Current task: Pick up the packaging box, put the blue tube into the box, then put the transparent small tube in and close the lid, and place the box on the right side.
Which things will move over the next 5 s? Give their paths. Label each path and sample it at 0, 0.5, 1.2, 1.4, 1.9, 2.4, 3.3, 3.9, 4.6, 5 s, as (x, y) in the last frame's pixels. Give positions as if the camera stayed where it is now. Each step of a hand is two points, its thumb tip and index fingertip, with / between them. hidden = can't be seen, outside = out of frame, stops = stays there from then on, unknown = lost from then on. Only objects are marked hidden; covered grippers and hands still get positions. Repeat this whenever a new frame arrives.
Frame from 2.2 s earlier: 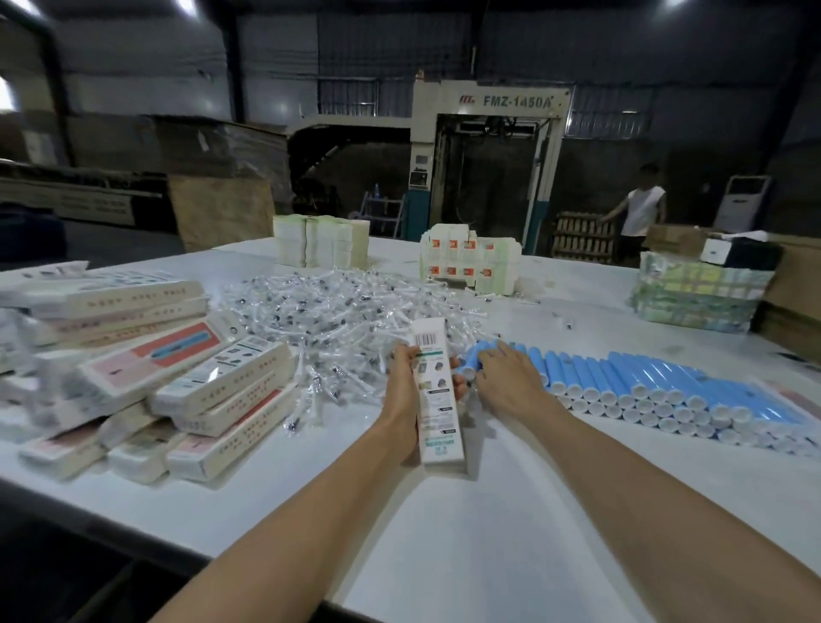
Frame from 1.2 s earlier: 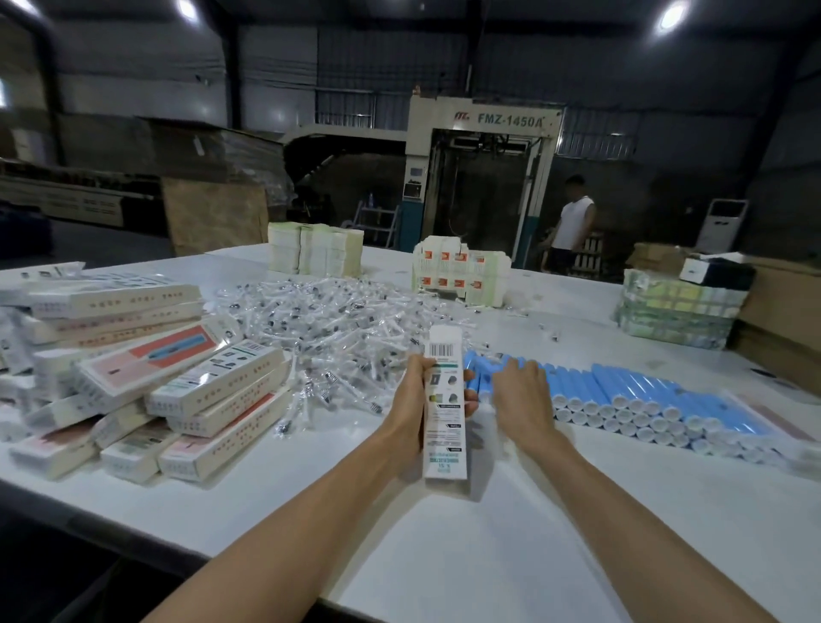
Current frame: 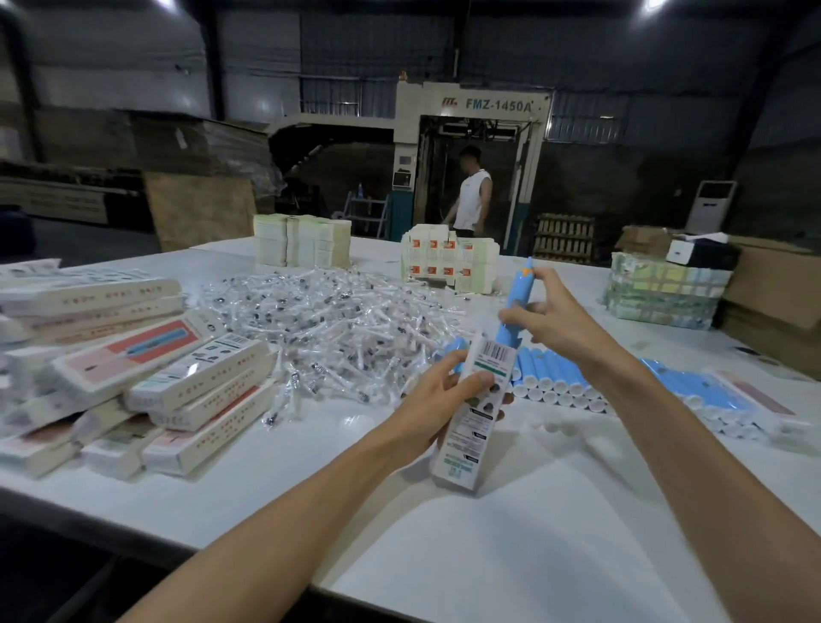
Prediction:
white and pink packaging box: (473, 412) (425, 370) (376, 350) (394, 361) (472, 404) (474, 404) (520, 414) (507, 439) (520, 435) (515, 433)
small transparent tube: hidden hidden (421, 382) (449, 357) (530, 286) (480, 321) hidden hidden hidden hidden
left hand: (491, 375)/(490, 361) (431, 332)/(436, 331) (374, 312)/(382, 317) (396, 322)/(403, 325) (476, 369)/(474, 353) (479, 370)/(468, 340) (520, 381)/(514, 349) (514, 401)/(515, 371) (531, 391)/(519, 356) (525, 392)/(507, 354)
right hand: (497, 310)/(514, 277) (514, 327)/(502, 322) (426, 403)/(419, 393) (460, 352)/(457, 349) (548, 268)/(569, 256) (471, 320)/(477, 323) (526, 365)/(515, 353) (534, 368)/(531, 363) (545, 343)/(537, 349) (530, 355)/(520, 356)

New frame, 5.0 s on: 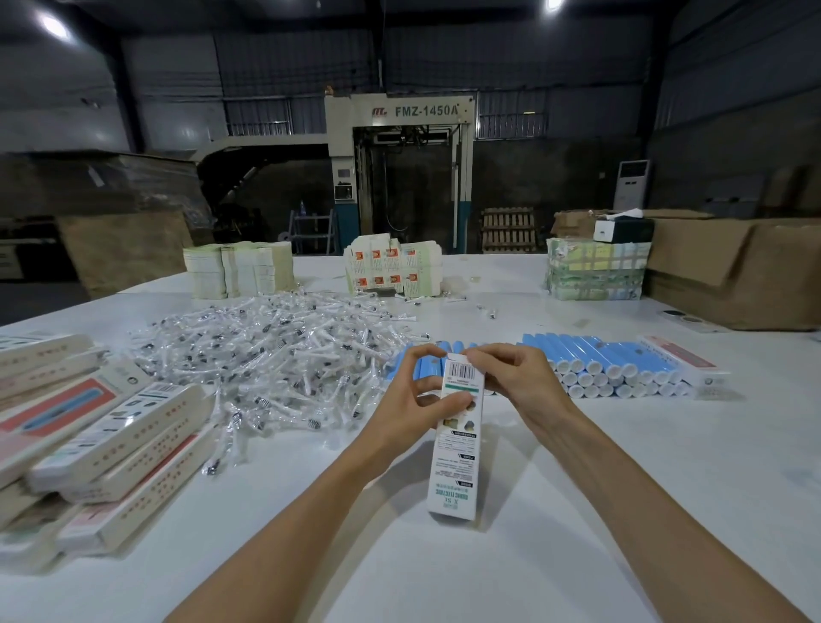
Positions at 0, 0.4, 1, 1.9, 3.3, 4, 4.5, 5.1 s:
white and pink packaging box: (457, 437) (459, 440) (455, 433) (622, 382) outside hidden hidden hidden
white and pink packaging box: (118, 433) (118, 433) (118, 433) (118, 433) (118, 433) (118, 433) (137, 431) (338, 374)
left hand: (467, 391)/(445, 357) (471, 394)/(453, 346) (459, 383)/(446, 356) (469, 413)/(474, 381) (463, 415)/(474, 419) (342, 388)/(341, 378) (183, 418)/(148, 402) (372, 361)/(342, 334)
right hand: (468, 354)/(459, 357) (471, 358)/(461, 365) (460, 360)/(450, 356) (604, 352)/(592, 364) (583, 369)/(580, 384) (450, 397)/(444, 412) stops

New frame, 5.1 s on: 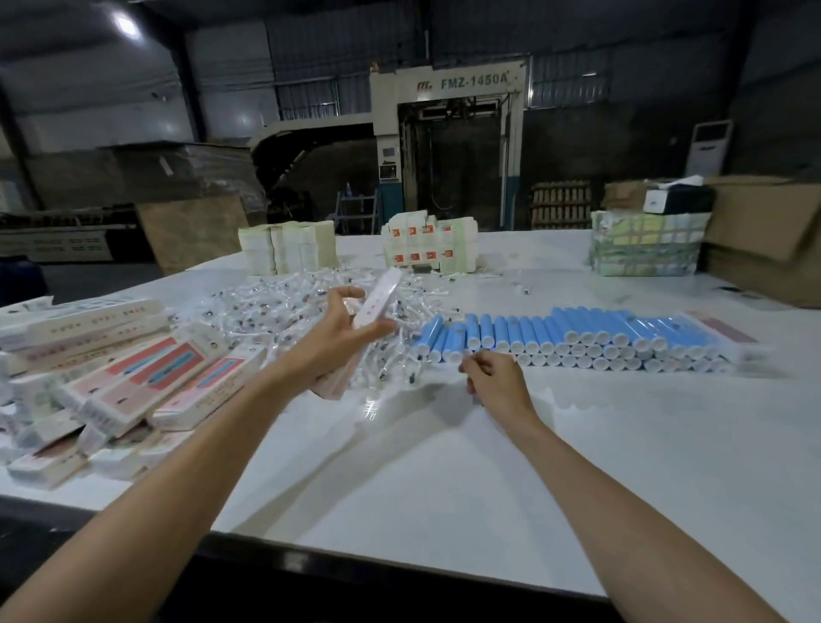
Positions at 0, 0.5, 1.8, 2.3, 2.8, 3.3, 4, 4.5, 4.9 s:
white and pink packaging box: (359, 334) (434, 369) (384, 350) (395, 355) (406, 368) (408, 374) (342, 331) (338, 334) (384, 348)
blue tube: hidden hidden hidden (509, 334) (439, 247) (440, 270) hidden hidden hidden
small transparent tube: hidden hidden hidden hidden hidden hidden hidden (396, 369) (455, 307)
left hand: (391, 324)/(366, 300) (469, 351)/(460, 345) (397, 327)/(402, 330) (411, 337)/(413, 332) (429, 348)/(427, 341) (433, 353)/(431, 339) (349, 312)/(357, 316) (347, 313)/(355, 318) (403, 333)/(397, 324)
right hand: (467, 360)/(461, 374) (459, 337)/(453, 336) (492, 356)/(481, 343) (509, 353)/(512, 324) (426, 261)/(448, 232) (433, 283)/(441, 233) (449, 323)/(438, 314) (412, 385)/(405, 381) (469, 290)/(476, 290)

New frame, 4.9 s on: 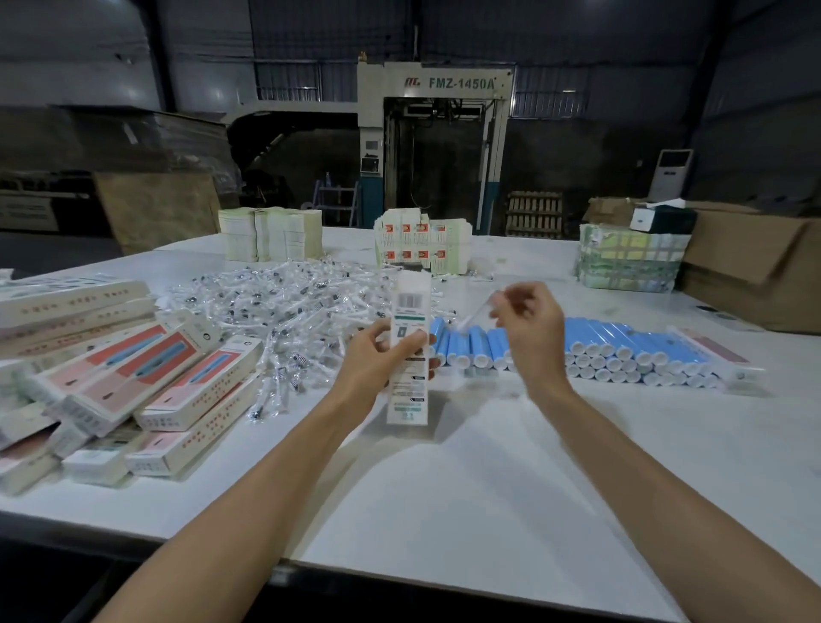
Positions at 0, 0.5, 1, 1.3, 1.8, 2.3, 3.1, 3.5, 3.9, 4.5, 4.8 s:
white and pink packaging box: (410, 352) (442, 374) (437, 373) (455, 380) (512, 364) (491, 379) (507, 392) (502, 404) (509, 400) (506, 404) (500, 404)
small transparent tube: (478, 312) (460, 290) hidden hidden hidden hidden hidden hidden hidden hidden hidden
left hand: (424, 336)/(413, 326) (458, 357)/(441, 344) (453, 353)/(438, 341) (463, 361)/(450, 346) (510, 339)/(485, 289) (481, 342)/(477, 304) (495, 357)/(488, 324) (494, 361)/(491, 332) (497, 361)/(494, 327) (498, 364)/(483, 315) (490, 361)/(483, 319)
right hand: (494, 296)/(502, 296) (464, 267)/(471, 267) (477, 292)/(475, 283) (464, 346)/(472, 314) (507, 333)/(512, 305) (499, 344)/(497, 326) (528, 320)/(520, 319) (519, 331)/(514, 332) (526, 316)/(518, 326) (513, 335)/(509, 336) (513, 336)/(503, 339)

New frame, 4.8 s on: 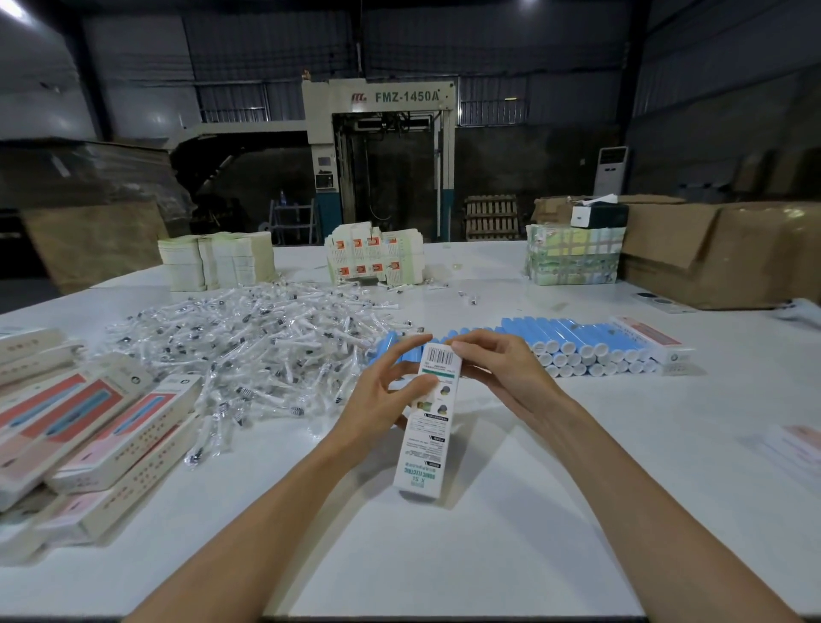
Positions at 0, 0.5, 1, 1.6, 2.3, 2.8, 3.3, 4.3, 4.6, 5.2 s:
white and pink packaging box: (430, 421) (421, 422) (430, 387) (717, 373) outside outside hidden hidden hidden hidden
white and pink packaging box: (126, 432) (126, 432) (126, 432) (126, 432) (126, 432) (126, 432) (126, 432) (136, 428) (176, 379) (370, 372)
left hand: (433, 373)/(423, 332) (427, 373)/(422, 340) (406, 363)/(390, 336) (436, 399)/(447, 368) (428, 405)/(450, 398) (426, 403)/(444, 398) (395, 391)/(406, 387) (148, 408)/(134, 414) (187, 347)/(188, 371) (378, 358)/(379, 351)
right hand: (453, 345)/(444, 350) (443, 354)/(438, 347) (432, 355)/(411, 369) (700, 365)/(702, 353) outside (581, 356)/(579, 370) (414, 374)/(414, 399) (412, 379)/(412, 403) (411, 381)/(412, 405) (430, 368)/(430, 388)

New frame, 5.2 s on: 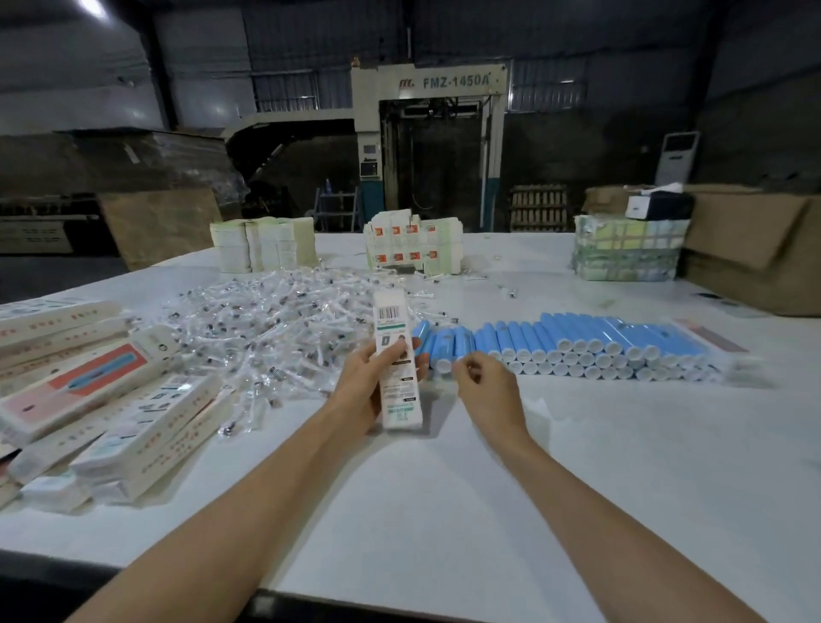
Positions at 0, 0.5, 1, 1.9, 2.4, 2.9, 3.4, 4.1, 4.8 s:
white and pink packaging box: (398, 360) (396, 367) (403, 365) (424, 385) (391, 363) (297, 335) (318, 338) (428, 391) (432, 398)
blue tube: hidden (466, 342) (473, 298) (459, 281) hidden hidden hidden hidden hidden
small transparent tube: hidden hidden hidden hidden hidden (365, 376) (369, 348) (435, 276) hidden
left hand: (407, 346)/(409, 339) (406, 355)/(411, 346) (419, 354)/(417, 340) (444, 367)/(439, 344) (410, 345)/(387, 288) (302, 314)/(272, 280) (329, 312)/(297, 277) (449, 362)/(413, 306) (451, 365)/(418, 312)
right hand: (459, 360)/(458, 380) (465, 342)/(461, 339) (466, 313)/(480, 301) (446, 287)/(462, 236) (452, 298)/(443, 292) (380, 383)/(365, 373) (377, 360)/(372, 355) (431, 257)/(440, 249) (433, 313)/(438, 323)

